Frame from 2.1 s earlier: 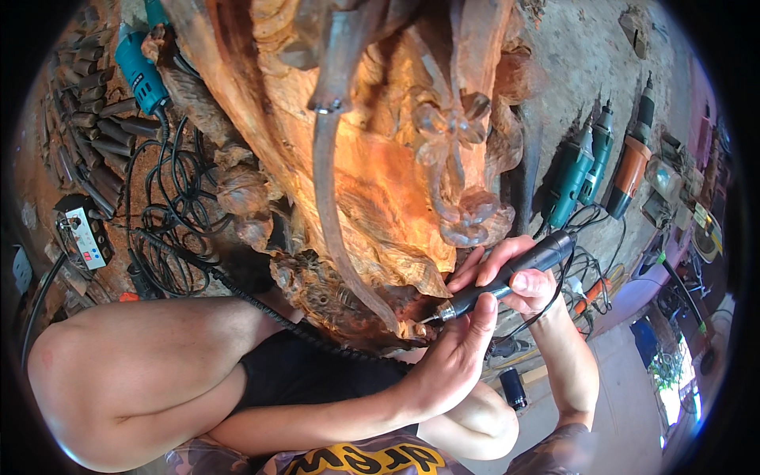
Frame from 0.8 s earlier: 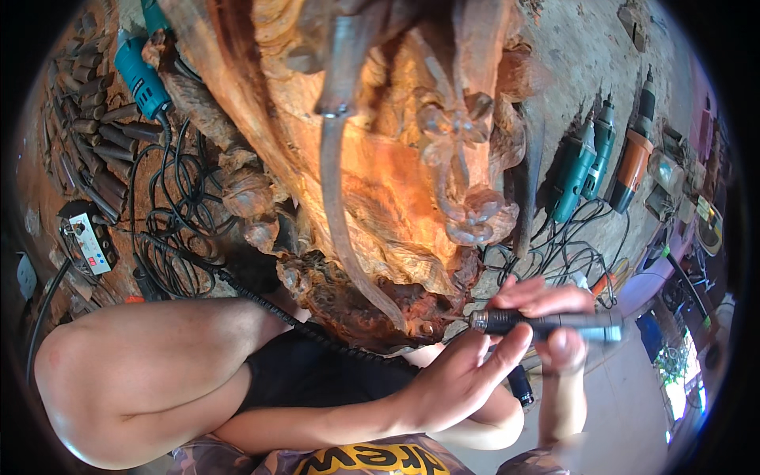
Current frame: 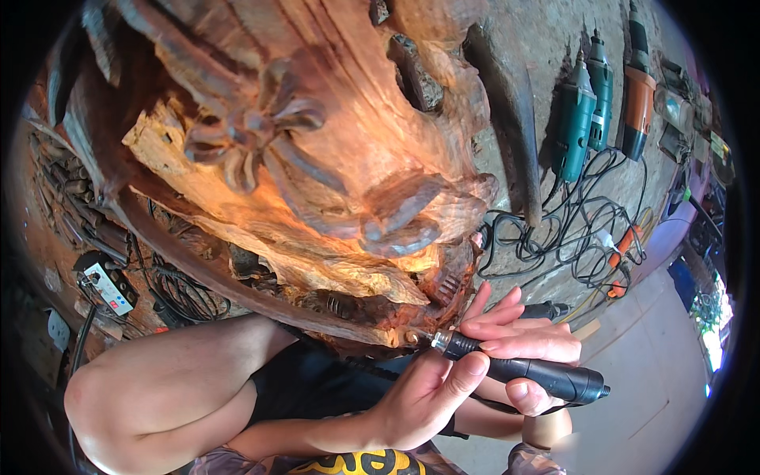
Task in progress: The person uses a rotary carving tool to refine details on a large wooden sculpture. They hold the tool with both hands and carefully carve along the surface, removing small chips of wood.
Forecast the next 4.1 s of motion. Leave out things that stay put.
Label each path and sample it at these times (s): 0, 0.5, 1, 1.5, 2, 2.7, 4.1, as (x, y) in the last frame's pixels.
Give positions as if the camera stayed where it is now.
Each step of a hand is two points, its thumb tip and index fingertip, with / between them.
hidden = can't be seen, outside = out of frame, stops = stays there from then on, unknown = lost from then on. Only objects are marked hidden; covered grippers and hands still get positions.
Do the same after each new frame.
black rotary carving tool: (522, 370) (524, 367) (551, 312) (551, 302) (547, 320) (510, 397) (541, 348)
left hand: (480, 361)/(514, 304) (482, 360)/(512, 301) (506, 342)/(528, 286) (482, 325)/(522, 272) (476, 330)/(509, 279) (462, 359)/(503, 300) (493, 366)/(523, 299)
right hand: (514, 391)/(485, 345) (511, 393)/(485, 342) (548, 339)/(493, 308) (541, 330)/(487, 303) (540, 346)/(489, 307) (481, 407)/(477, 361) (521, 381)/(493, 336)

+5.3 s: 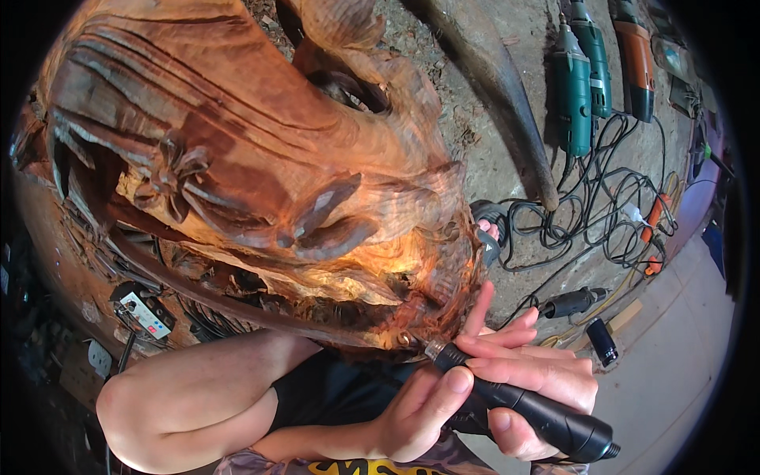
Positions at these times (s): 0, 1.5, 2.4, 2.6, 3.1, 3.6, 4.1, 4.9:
black rotary carving tool: (522, 404) (434, 442) (527, 359) (528, 359) (536, 356) (530, 346) (529, 361) (450, 424)
left hand: (467, 378)/(500, 301) (434, 400)/(506, 358) (484, 364)/(498, 284) (483, 363)/(494, 283) (493, 359)/(505, 281) (479, 344)/(519, 290) (468, 342)/(507, 282) (451, 393)/(489, 390)
right hand: (484, 432)/(474, 359) (422, 470)/(439, 402) (558, 405)/(514, 341) (559, 403)/(514, 339) (563, 399)/(527, 337) (557, 379)/(510, 323) (532, 416)/(498, 342) (420, 437)/(452, 397)

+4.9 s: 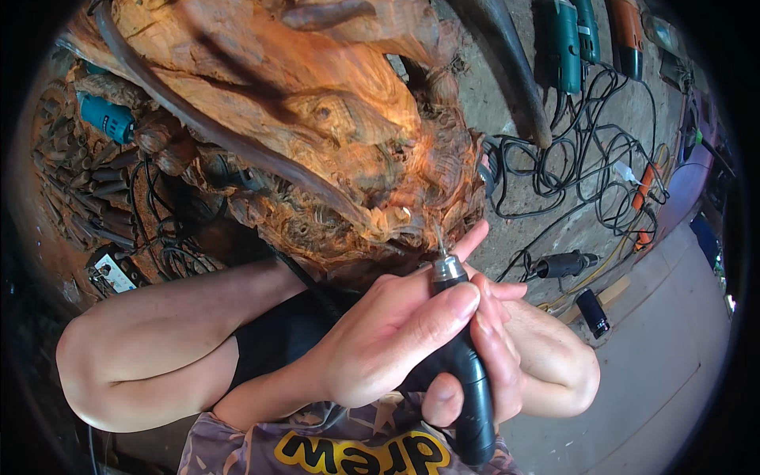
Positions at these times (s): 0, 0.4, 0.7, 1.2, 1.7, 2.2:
black rotary carving tool: (463, 354) (478, 344) (479, 341) (480, 357) (481, 372) (472, 354)
left hand: (464, 298)/(504, 313) (446, 267)/(502, 291) (446, 263)/(502, 281) (474, 310)/(504, 294) (479, 311)/(498, 310) (456, 291)/(482, 272)
right hand: (424, 378)/(464, 314) (455, 366)/(475, 286) (457, 374)/(487, 288) (469, 382)/(505, 310) (454, 385)/(487, 327) (443, 357)/(465, 296)

